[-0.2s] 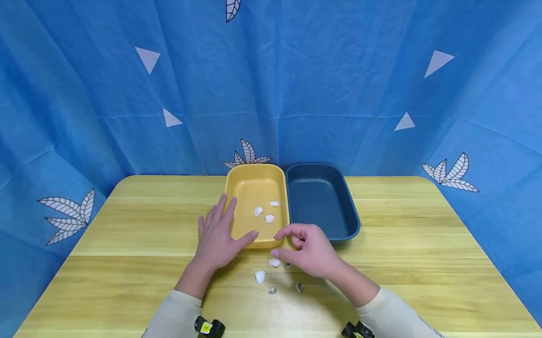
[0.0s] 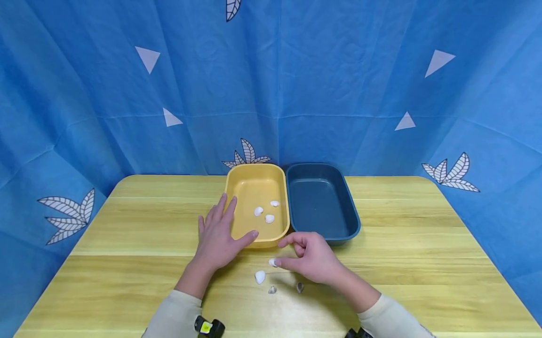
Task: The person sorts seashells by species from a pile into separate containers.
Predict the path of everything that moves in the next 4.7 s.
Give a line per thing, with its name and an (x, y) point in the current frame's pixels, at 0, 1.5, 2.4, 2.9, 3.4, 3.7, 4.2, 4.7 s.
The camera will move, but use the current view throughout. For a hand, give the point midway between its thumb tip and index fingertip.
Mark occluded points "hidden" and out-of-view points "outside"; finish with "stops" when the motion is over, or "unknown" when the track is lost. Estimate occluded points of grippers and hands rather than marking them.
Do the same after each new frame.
white clam shell: (273, 262) (274, 265) (273, 253) (269, 229) (267, 205) (265, 193) (263, 181) (264, 181)
right hand: (278, 254) (277, 266) (276, 255) (273, 231) (271, 207) (269, 194) (267, 183) (268, 183)

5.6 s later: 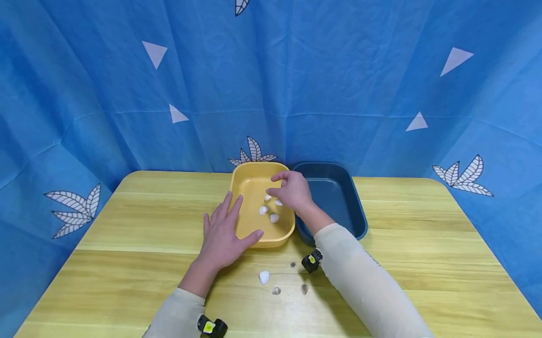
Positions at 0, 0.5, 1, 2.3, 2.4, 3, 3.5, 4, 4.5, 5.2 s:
white clam shell: (264, 277) (264, 277) (264, 277) (264, 277) (264, 277) (264, 277) (264, 277) (263, 279) (267, 272) (272, 241)
right hand: (272, 185) (273, 185) (275, 192) (267, 261) (266, 265) (265, 279) (266, 280) (265, 281) (268, 273) (274, 242)

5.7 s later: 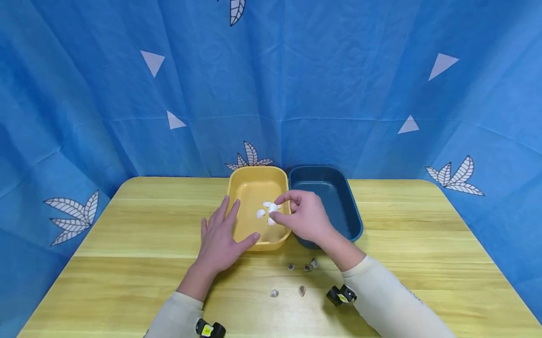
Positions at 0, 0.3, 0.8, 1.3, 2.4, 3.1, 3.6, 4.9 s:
white clam shell: (273, 207) (269, 195) (261, 187) (259, 184) (251, 191) (252, 208) stops
right hand: (275, 210) (271, 197) (263, 188) (261, 185) (256, 188) (261, 185) (275, 195) (321, 255)

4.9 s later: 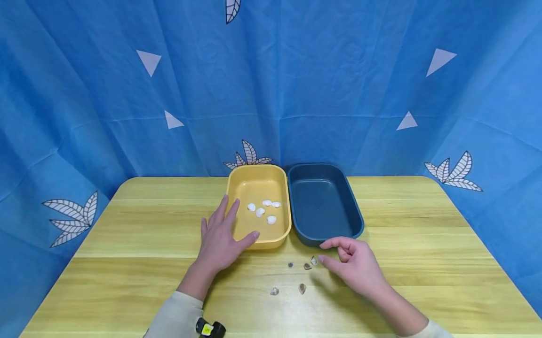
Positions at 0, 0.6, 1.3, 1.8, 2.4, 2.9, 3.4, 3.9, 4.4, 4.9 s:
small brown-white conch shell: (313, 261) (313, 261) (314, 263) (314, 264) (317, 261) (326, 235) (332, 207) (333, 191) (332, 187) (330, 188)
right hand: (320, 253) (314, 261) (314, 263) (315, 265) (318, 261) (326, 236) (332, 208) (332, 192) stops

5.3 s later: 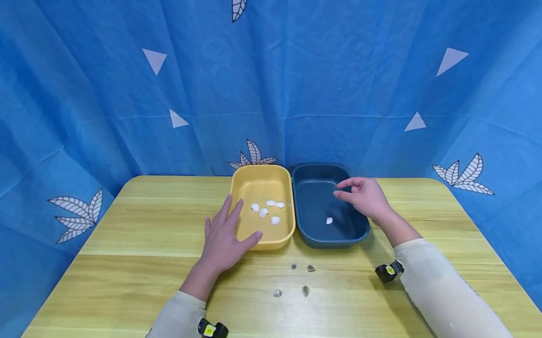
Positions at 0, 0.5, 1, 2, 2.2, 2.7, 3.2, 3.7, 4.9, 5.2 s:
small dark conch shell: (311, 269) (311, 269) (311, 269) (311, 269) (311, 269) (311, 269) (311, 269) (308, 271) (320, 244) (325, 220)
right hand: (336, 190) (337, 194) (333, 218) (317, 260) (314, 265) (314, 270) (312, 271) (308, 271) (320, 245) (326, 222)

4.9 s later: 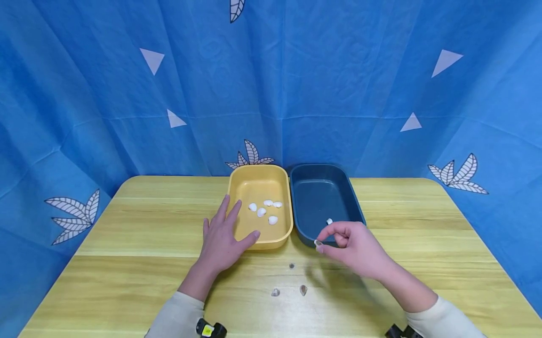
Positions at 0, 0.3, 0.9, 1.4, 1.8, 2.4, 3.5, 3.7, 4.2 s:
small dark conch shell: (318, 243) (323, 219) (328, 194) (327, 191) (323, 196) (329, 196) (323, 194) (322, 194) (320, 206)
right hand: (318, 244) (323, 221) (329, 196) (328, 193) (325, 198) (330, 197) (325, 195) stops

